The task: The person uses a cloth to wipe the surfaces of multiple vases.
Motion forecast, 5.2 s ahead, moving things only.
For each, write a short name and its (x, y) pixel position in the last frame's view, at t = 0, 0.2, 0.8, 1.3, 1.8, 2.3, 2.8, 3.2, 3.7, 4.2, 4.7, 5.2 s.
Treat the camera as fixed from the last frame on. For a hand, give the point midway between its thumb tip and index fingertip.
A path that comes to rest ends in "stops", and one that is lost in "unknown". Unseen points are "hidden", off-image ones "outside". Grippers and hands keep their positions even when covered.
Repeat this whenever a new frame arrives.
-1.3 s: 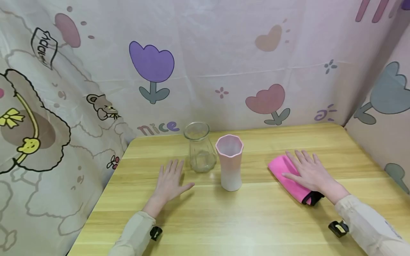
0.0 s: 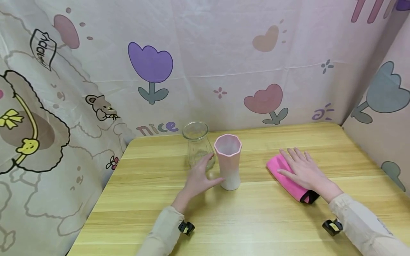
pink cloth with black trim: (291, 180) (291, 180) (291, 180) (292, 177) (293, 176) (294, 177) (281, 178) (267, 174) (250, 168) (247, 171) (252, 164) (252, 175)
left hand: (216, 167) (220, 165) (224, 164) stops
right hand: (278, 161) (278, 160) (280, 155) (274, 161) (273, 165) (271, 166) (262, 157) (252, 154) (244, 149) (238, 152) (241, 149) (236, 161)

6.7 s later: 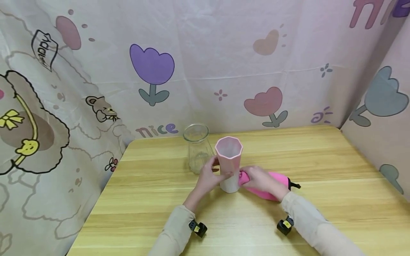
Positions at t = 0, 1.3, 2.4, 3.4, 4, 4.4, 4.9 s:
pink cloth with black trim: (264, 186) (256, 180) (261, 183) (262, 172) stops
right hand: (235, 180) (235, 167) (234, 175) (246, 156) (249, 155) stops

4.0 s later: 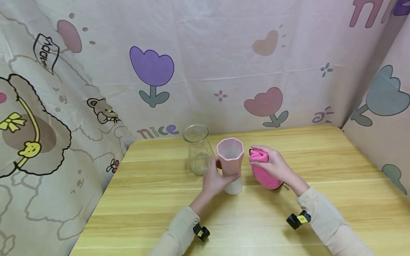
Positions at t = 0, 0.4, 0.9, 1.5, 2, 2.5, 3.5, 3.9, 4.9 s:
pink cloth with black trim: (265, 172) (265, 172) (265, 173) (264, 169) (254, 159) (255, 178) (250, 174) (252, 171) (253, 175)
right hand: (249, 156) (250, 156) (250, 158) (248, 154) (239, 147) (235, 163) (238, 163) (241, 158) (236, 161)

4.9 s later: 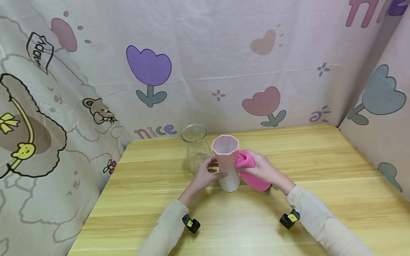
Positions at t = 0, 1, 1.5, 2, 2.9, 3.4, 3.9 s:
pink cloth with black trim: (252, 175) (253, 178) (260, 181) (264, 179) (262, 173) stops
right hand: (234, 161) (235, 169) (234, 175) (242, 171) (244, 160) stops

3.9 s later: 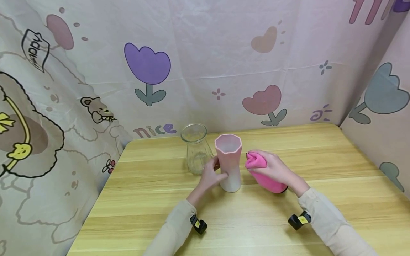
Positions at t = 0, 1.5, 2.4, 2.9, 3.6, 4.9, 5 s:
pink cloth with black trim: (264, 175) (257, 179) (256, 179) (263, 186) (259, 161) (253, 175) (253, 175)
right hand: (245, 162) (238, 166) (236, 167) (236, 179) (249, 144) (237, 157) (236, 158)

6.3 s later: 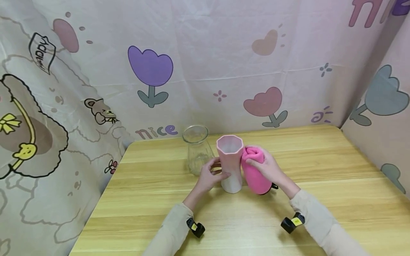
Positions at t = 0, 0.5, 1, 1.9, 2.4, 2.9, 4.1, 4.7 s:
pink cloth with black trim: (256, 173) (254, 172) (257, 176) (262, 187) (263, 182) (262, 175) stops
right hand: (243, 153) (240, 152) (239, 160) (235, 175) (241, 167) (247, 157) stops

